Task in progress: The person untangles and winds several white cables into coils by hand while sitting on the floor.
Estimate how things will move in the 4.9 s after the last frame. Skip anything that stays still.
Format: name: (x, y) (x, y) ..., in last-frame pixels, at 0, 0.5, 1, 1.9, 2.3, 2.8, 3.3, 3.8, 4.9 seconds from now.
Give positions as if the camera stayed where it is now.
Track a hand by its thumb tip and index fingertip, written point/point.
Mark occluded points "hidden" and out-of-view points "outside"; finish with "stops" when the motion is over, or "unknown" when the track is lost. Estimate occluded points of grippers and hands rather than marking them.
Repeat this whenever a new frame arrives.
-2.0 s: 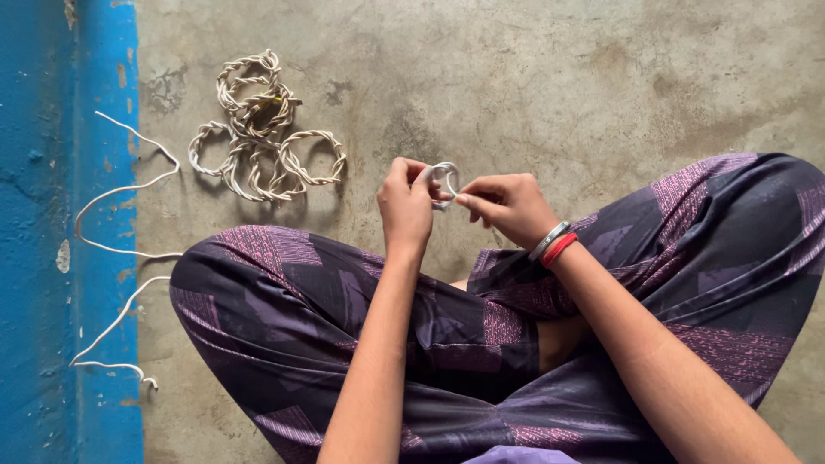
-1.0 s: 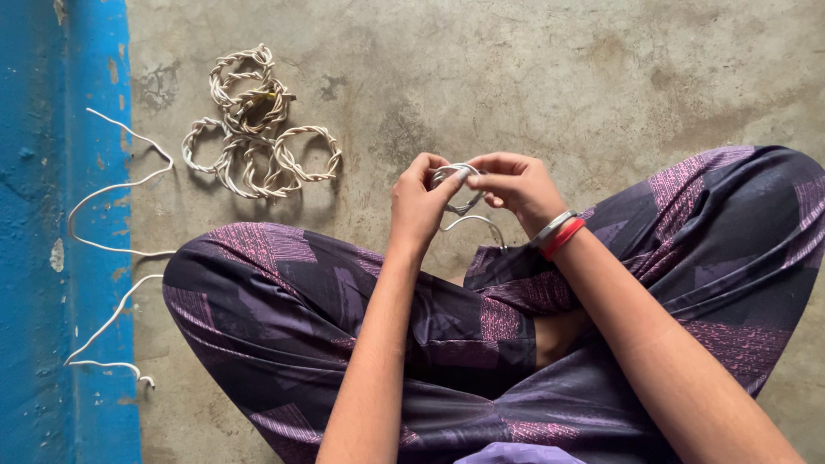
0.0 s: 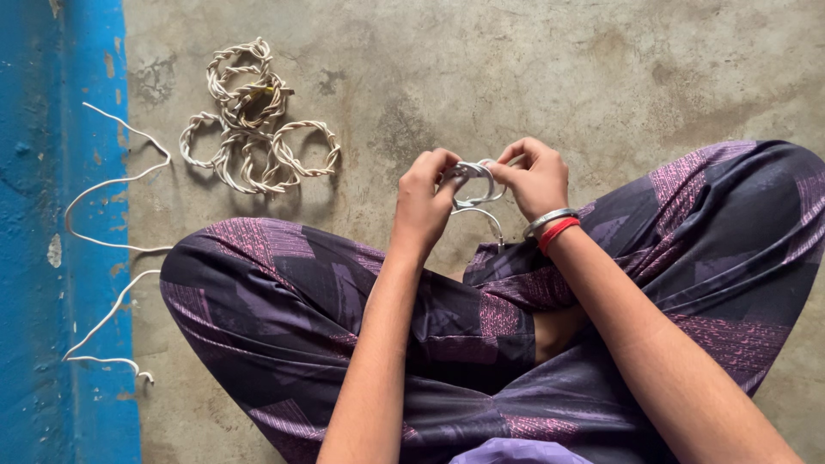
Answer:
white USB cable: (476, 182) (472, 182) (446, 151) (443, 167) (436, 168) (442, 167) (419, 162) (412, 154) (414, 161)
left hand: (458, 176)/(456, 166) (454, 177)/(454, 166) (419, 154)/(414, 150) (412, 145)/(419, 160) (422, 152)/(427, 154) (431, 150)/(434, 151) (401, 140)/(402, 142) (401, 150)/(396, 149) (411, 160)/(401, 138)
right hand: (489, 164)/(500, 161) (491, 169)/(497, 144) (534, 136)/(544, 124) (552, 133)/(542, 131) (530, 150)/(558, 127) (478, 182)/(480, 135) (463, 177)/(472, 169) (473, 158)/(475, 155) (470, 159)/(470, 164)

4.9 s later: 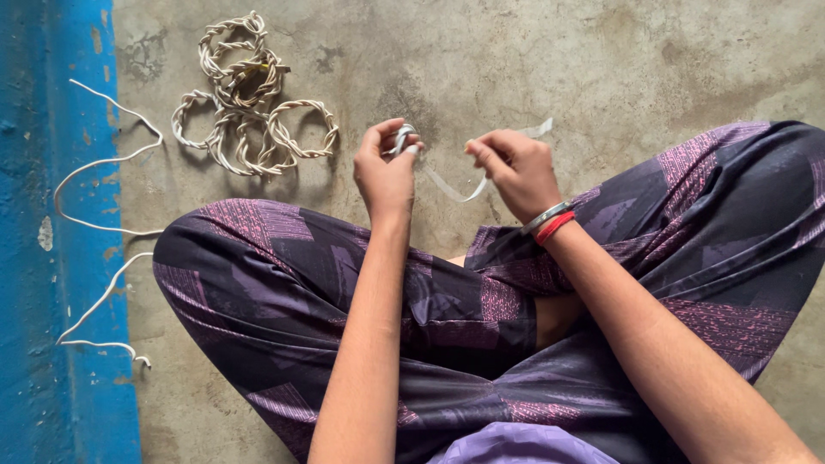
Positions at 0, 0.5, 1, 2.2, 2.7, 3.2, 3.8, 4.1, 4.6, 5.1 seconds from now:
white USB cable: (415, 147) (427, 160) (458, 177) (456, 170) (482, 159) (485, 156) (462, 140) (451, 129) (414, 131) (458, 158)
left hand: (412, 146)/(401, 123) (404, 159)/(418, 127) (451, 155)/(450, 144) (439, 148)/(430, 150) (451, 152)/(447, 148) (458, 150)/(450, 154) (429, 142)/(437, 142) (412, 131)/(419, 135) (375, 138)/(375, 133) (428, 148)/(433, 143)
right hand: (473, 145)/(473, 150) (497, 132)/(490, 132) (472, 160)/(459, 146) (479, 147)/(495, 146) (538, 93)/(530, 100) (552, 91)/(528, 96) (544, 90)/(557, 75) (485, 121)/(571, 57) (492, 117)/(581, 58) (520, 100)/(630, 63)

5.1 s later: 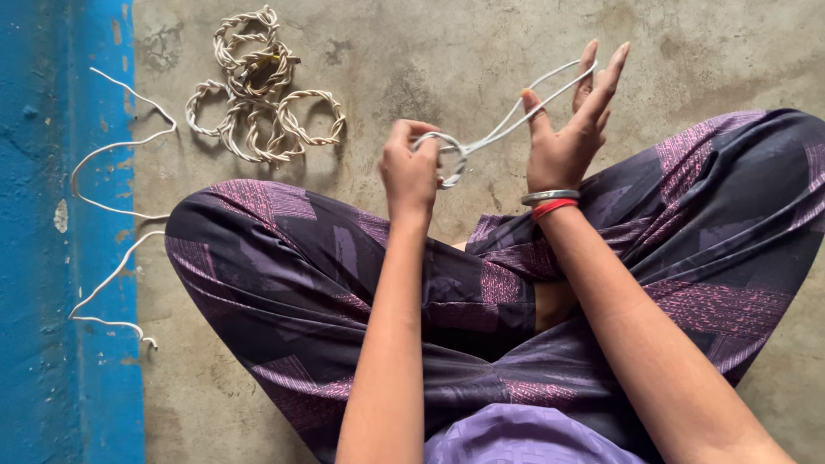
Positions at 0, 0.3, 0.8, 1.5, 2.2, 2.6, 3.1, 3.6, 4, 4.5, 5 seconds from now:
white USB cable: (458, 152) (420, 153) (440, 191) (432, 133) (450, 149) (456, 152) (473, 175) (469, 171) (475, 156) (490, 155) (468, 145)
left hand: (429, 143)/(434, 138) (387, 147)/(391, 136) (436, 175)/(444, 164) (465, 139)/(399, 85) (429, 137)/(441, 136) (444, 143)/(446, 131) (458, 162)/(467, 152) (458, 162)/(463, 154) (472, 146)/(470, 158) (471, 144)/(472, 159) (444, 129)/(444, 149)
right hand: (518, 98)/(622, 61) (544, 97)/(611, 76) (506, 124)/(507, 105) (471, 153)/(464, 148) (473, 153)/(467, 148) (480, 138)/(473, 136) (468, 173)/(464, 152) (471, 163)/(479, 142) (512, 119)/(512, 116) (523, 105)/(517, 100) (509, 115)/(579, 65)

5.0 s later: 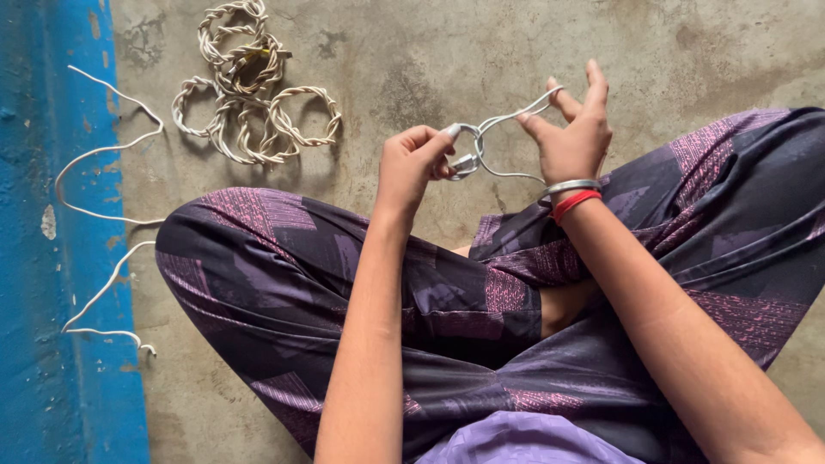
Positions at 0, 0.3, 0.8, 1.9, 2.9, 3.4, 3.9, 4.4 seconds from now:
white USB cable: (474, 146) (469, 148) (462, 166) (432, 169) (445, 155) (448, 167) (469, 186) (476, 190)
left hand: (450, 131)/(450, 152) (439, 130)/(446, 149) (440, 136)/(440, 160) (414, 133)/(431, 144) (453, 154)/(419, 110) (458, 170)/(452, 124) (487, 185)/(472, 146) (466, 174)/(465, 136)
right hand: (517, 113)/(593, 58) (509, 118)/(572, 65) (516, 123)/(569, 79) (567, 91)/(605, 27) (495, 137)/(489, 140) (481, 165)/(477, 162) (487, 175)/(478, 169) (469, 178)/(480, 173)

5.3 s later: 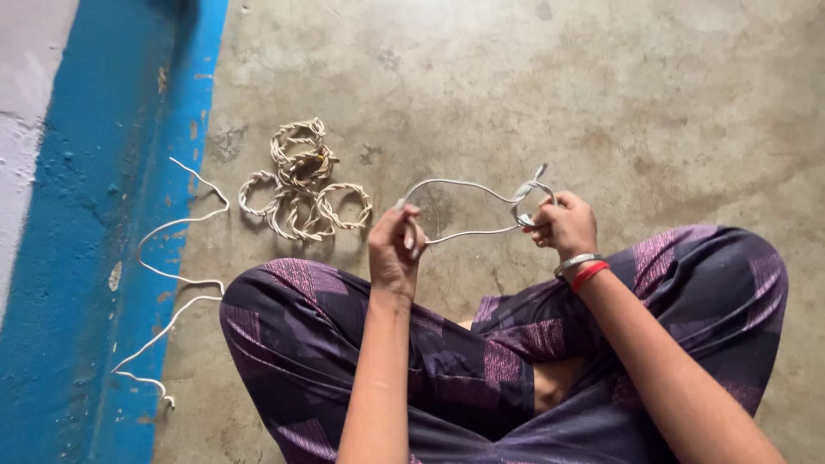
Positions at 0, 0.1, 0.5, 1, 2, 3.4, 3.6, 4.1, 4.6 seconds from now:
white USB cable: (522, 206) (528, 207) (544, 205) (565, 193) (476, 239) (483, 245) (475, 240) (475, 244) (484, 241)
left hand: (398, 205)/(414, 213) (380, 208)/(390, 216) (351, 204)/(373, 213) (456, 224)/(449, 225) (461, 247)/(447, 211) (459, 251)/(485, 232) (456, 233)/(474, 229) (485, 247)/(485, 245) (474, 239)/(470, 238)
right hand: (541, 214)/(539, 206) (547, 210)/(551, 200) (568, 200)/(572, 198) (580, 180)/(578, 176) (526, 221)/(505, 212) (501, 224)/(494, 224) (499, 222)/(498, 220) (489, 238)/(489, 235) (489, 230)/(493, 233)

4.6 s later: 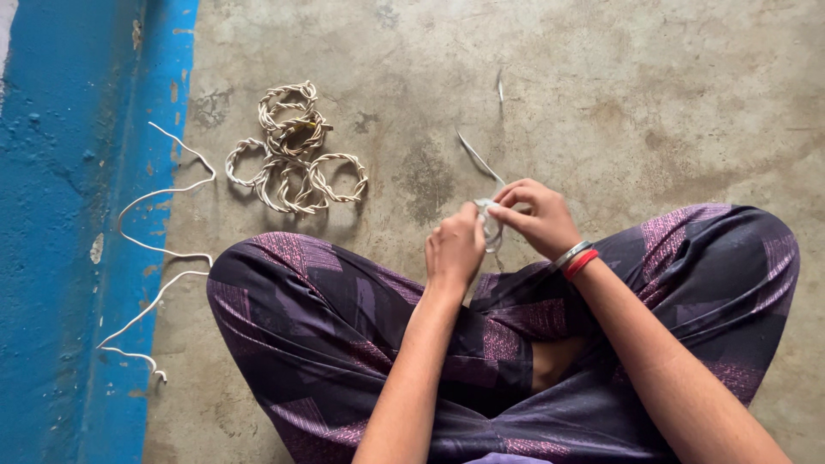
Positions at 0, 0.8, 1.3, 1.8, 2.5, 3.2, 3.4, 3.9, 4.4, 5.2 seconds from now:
white USB cable: (489, 220) (524, 184) (545, 188) (566, 174) (476, 182) (467, 196) (447, 189) (464, 183) (473, 186) (488, 219)
left hand: (478, 218)/(474, 216) (427, 188)/(433, 191) (393, 170)/(404, 162) (357, 131)/(369, 181) (469, 187)/(470, 192) (448, 189)/(457, 179) (431, 180)/(420, 174) (449, 191)/(454, 189) (467, 190)/(471, 184) (473, 203)/(479, 199)
right hand: (495, 209)/(499, 212) (537, 191)/(541, 187) (569, 199)/(559, 183) (568, 194)/(574, 181) (508, 219)/(505, 207) (490, 215)/(495, 209) (493, 211)/(496, 213) (501, 203)/(490, 208) (489, 216)/(485, 216) (502, 211)/(499, 208)

